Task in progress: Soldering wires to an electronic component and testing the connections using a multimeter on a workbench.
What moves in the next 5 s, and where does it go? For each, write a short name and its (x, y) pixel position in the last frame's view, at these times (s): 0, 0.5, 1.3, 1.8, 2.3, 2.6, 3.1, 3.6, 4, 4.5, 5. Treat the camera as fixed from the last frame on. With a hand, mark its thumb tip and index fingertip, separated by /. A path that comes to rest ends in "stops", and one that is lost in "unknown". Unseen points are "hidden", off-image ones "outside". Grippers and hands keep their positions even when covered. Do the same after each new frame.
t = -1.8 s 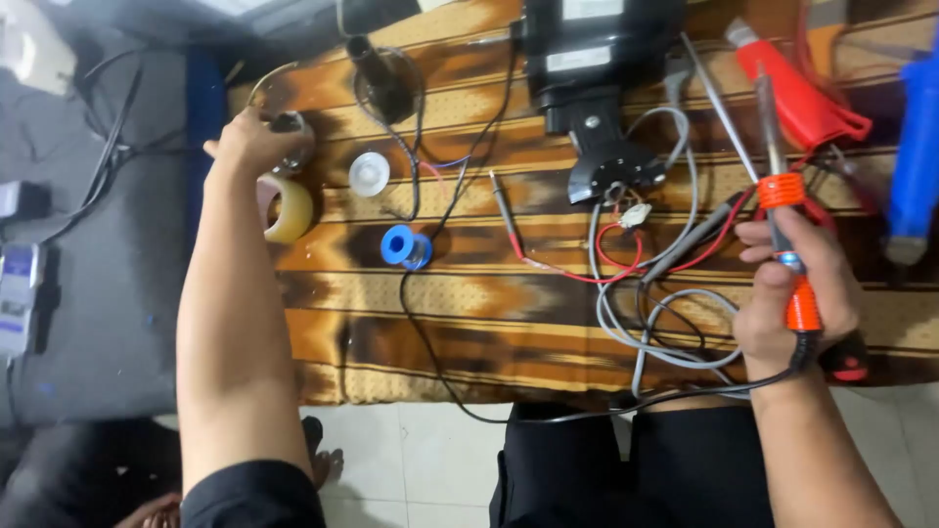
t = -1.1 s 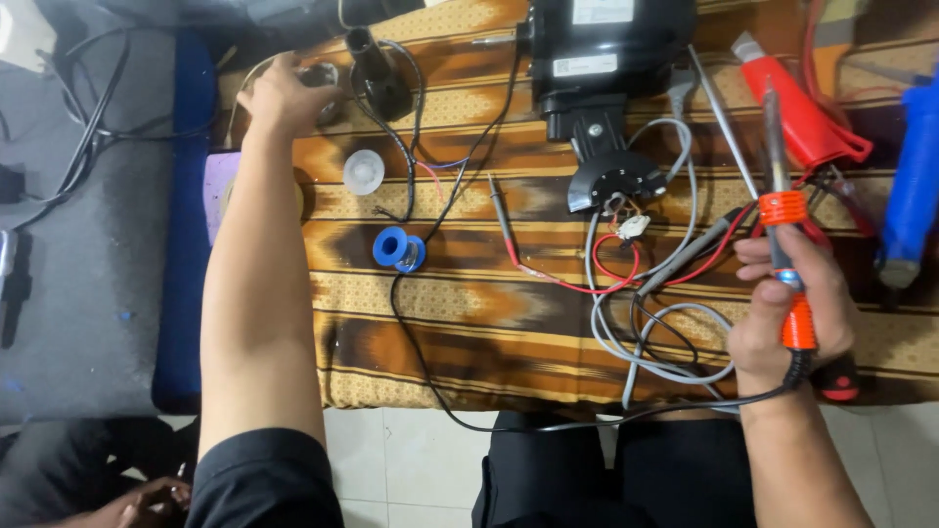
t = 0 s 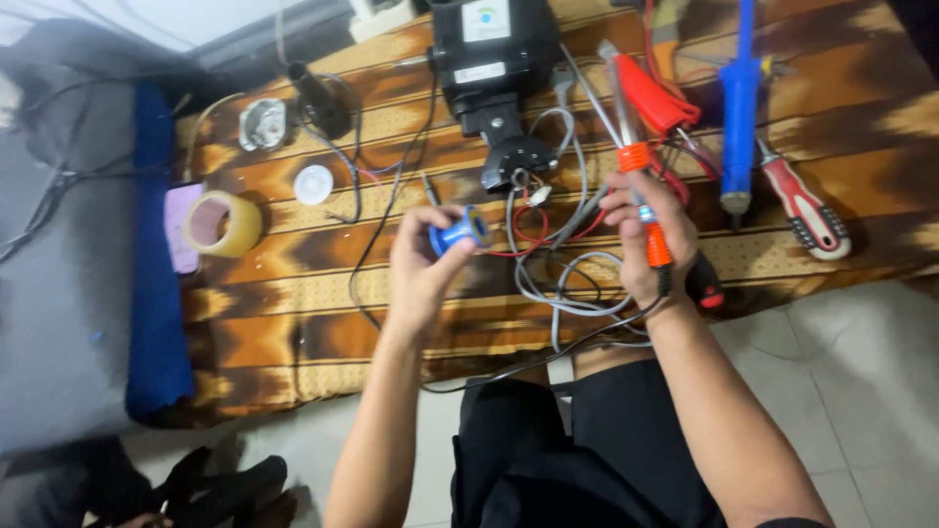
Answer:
orange soldering iron: (638, 179) (616, 196) (647, 187) (658, 156) (651, 155) (650, 153) (632, 147) (548, 161) (586, 142) (585, 142) (595, 135)
blue solder spool: (458, 233) (576, 229) (482, 233) (485, 232) hidden hidden hidden (493, 228) (523, 217) (509, 221) (507, 219)
left hand: (473, 244)/(444, 230) (587, 235)/(559, 205) (488, 215)/(469, 204) (488, 214)/(486, 226) (541, 225)/(522, 216) (529, 203)/(520, 192) (557, 196)/(557, 178) (504, 221)/(502, 208) (535, 196)/(534, 185) (530, 207)/(522, 194) (529, 206)/(522, 189)
right hand: (629, 222)/(633, 173) (598, 224)/(596, 199) (650, 211)/(642, 191) (668, 174)/(679, 157) (647, 172)/(655, 147) (643, 168)/(653, 143) (612, 166)/(615, 142) (538, 197)/(529, 164) (558, 181)/(567, 143) (555, 187)/(568, 141) (565, 168)/(579, 133)

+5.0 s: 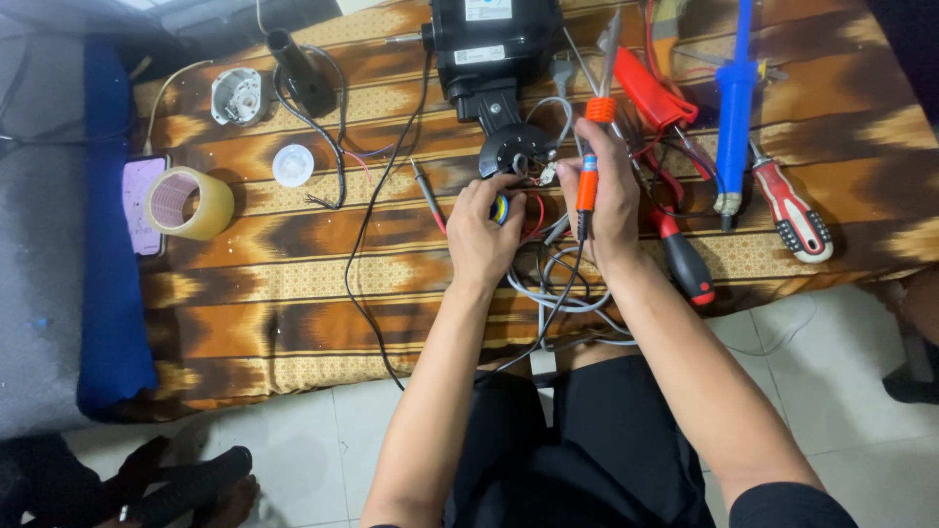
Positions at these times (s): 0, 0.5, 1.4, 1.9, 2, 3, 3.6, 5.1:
orange soldering iron: (596, 128) (579, 131) (582, 128) (584, 130) (583, 129) (674, 135) (581, 74) (563, 97)
blue solder spool: (500, 210) (505, 208) (501, 213) (494, 217) (494, 217) (435, 203) (482, 210) (487, 213)
left hand: (523, 197)/(517, 180) (526, 192)/(520, 181) (517, 190)/(513, 184) (501, 195)/(496, 200) (501, 194)/(494, 198) (436, 180)/(438, 195) (489, 184)/(481, 196) (496, 187)/(487, 196)
right hand: (563, 161)/(580, 125) (535, 184)/(563, 132) (553, 167)/(566, 126) (551, 170)/(567, 129) (550, 171)/(567, 130) (677, 132)/(672, 120) (567, 48)/(577, 70) (547, 73)/(558, 89)

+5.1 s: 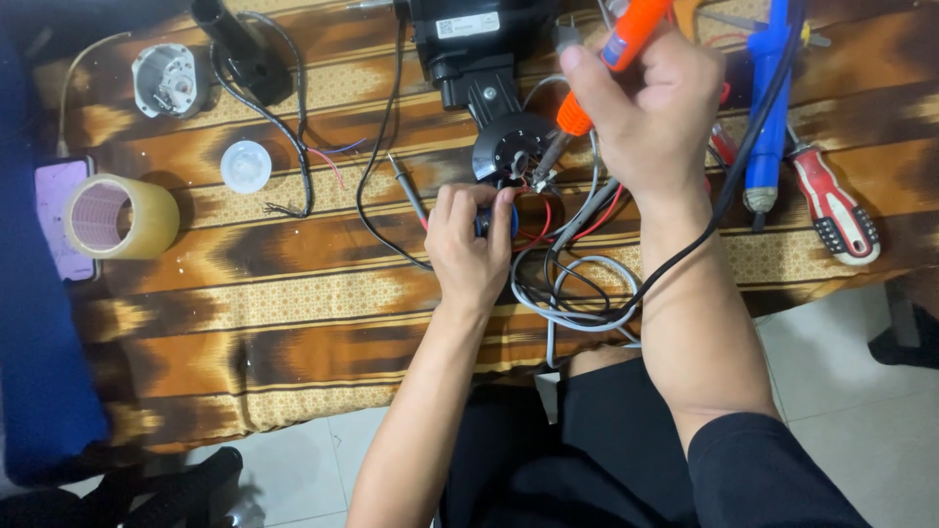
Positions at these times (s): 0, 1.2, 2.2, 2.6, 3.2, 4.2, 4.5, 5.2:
orange soldering iron: (594, 81) (584, 85) (593, 130) (576, 133) stops
right hand: (574, 49)/(586, 70) (558, 56)/(577, 87) (557, 117)/(579, 142) (537, 133)/(577, 157) (532, 143)/(573, 175) (532, 142)/(576, 166) (532, 140)/(580, 176) (532, 142)/(581, 180)

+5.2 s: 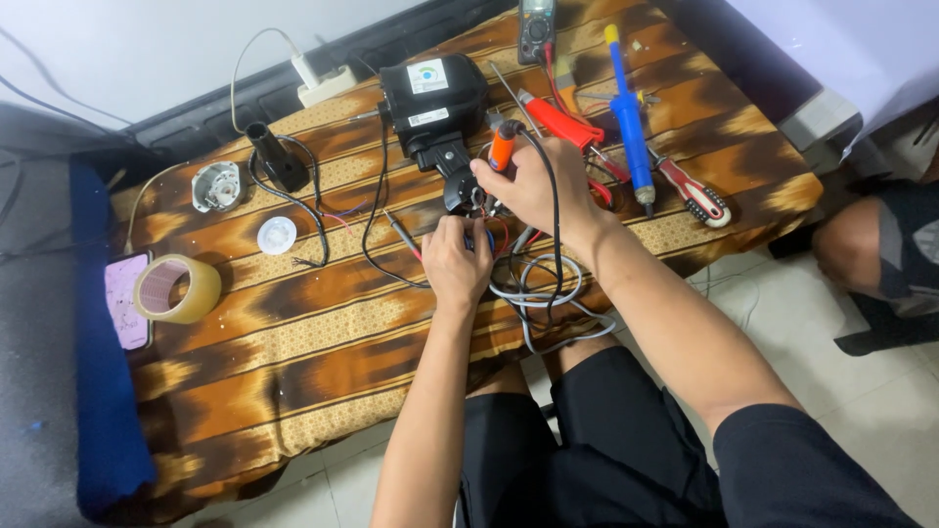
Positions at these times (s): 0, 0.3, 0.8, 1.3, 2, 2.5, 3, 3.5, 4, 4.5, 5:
blue solder spool: (474, 241) (474, 240) (474, 240) (475, 240) (474, 240) (474, 239) (473, 239) (474, 239) (460, 240) (446, 242) (430, 244)
left hand: (480, 222)/(474, 231) (481, 221)/(474, 230) (480, 221)/(474, 231) (480, 220)/(474, 231) (481, 221)/(475, 230) (481, 221)/(474, 229) (483, 222)/(476, 230) (484, 221)/(477, 229) (452, 234)/(441, 215) (473, 219)/(477, 217) (457, 221)/(459, 212)

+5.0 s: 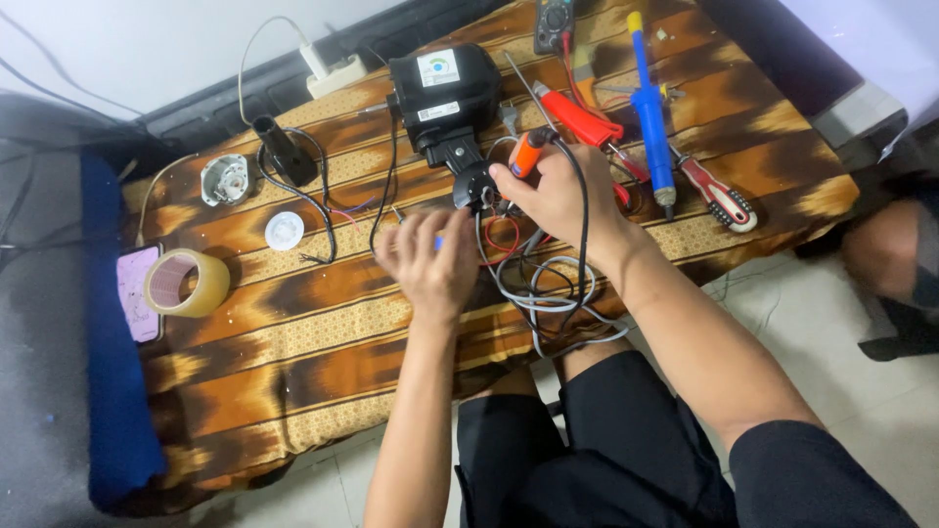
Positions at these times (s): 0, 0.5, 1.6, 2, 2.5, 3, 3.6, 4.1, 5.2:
orange soldering iron: (522, 161) (527, 159) (522, 163) (523, 163) (527, 163) (629, 167) (534, 173) (535, 171) (541, 165)
blue solder spool: (439, 243) hidden (418, 253) stops
left hand: (466, 221)/(468, 212) (472, 226)/(470, 217) (493, 229)/(492, 210) (495, 230)/(495, 212) (496, 229)/(493, 211) (491, 219)/(489, 208) stops
right hand: (497, 169)/(520, 171) (498, 169)/(519, 166) (496, 169)/(517, 170) (495, 168)/(516, 169) (497, 170)/(519, 169) (610, 166)/(620, 149) (514, 202)/(520, 169) (512, 207)/(521, 166) (515, 201)/(528, 163)

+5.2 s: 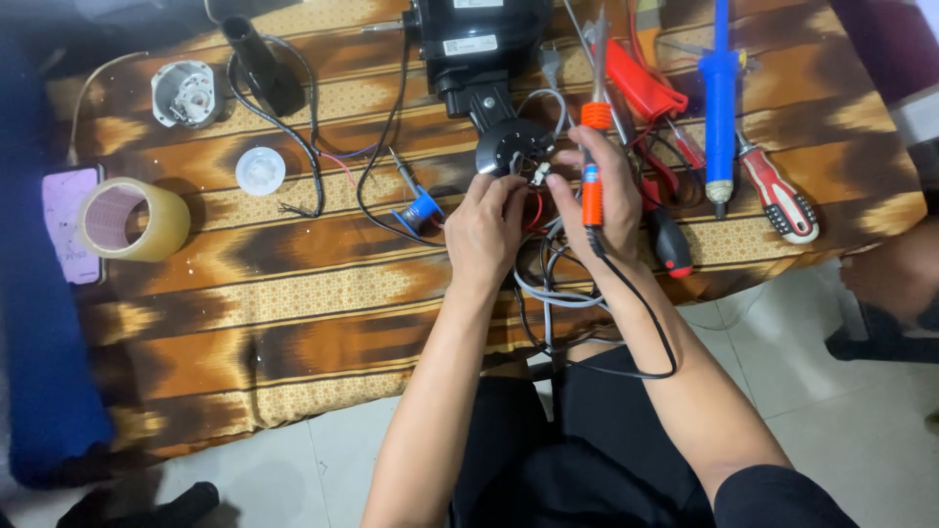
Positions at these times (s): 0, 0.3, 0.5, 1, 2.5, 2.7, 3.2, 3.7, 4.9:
orange soldering iron: (594, 135) (644, 176) (641, 181) (578, 165) (576, 164) (576, 164) (579, 166) (692, 180) (162, 123)
left hand: (526, 188)/(522, 182) (522, 190)/(515, 185) (517, 190)/(511, 182) (520, 191)/(516, 186) (518, 191)/(516, 186) (518, 191)/(515, 186) (515, 188)/(510, 185) (512, 187)/(507, 184) (177, 145)/(170, 162)
right hand: (552, 173)/(580, 130) (641, 197)/(653, 157) (640, 173)/(642, 161) (556, 139)/(571, 151) (549, 140)/(577, 164) (550, 141)/(576, 166) (557, 140)/(580, 164) (684, 155)/(674, 158) (445, 415)/(426, 373)

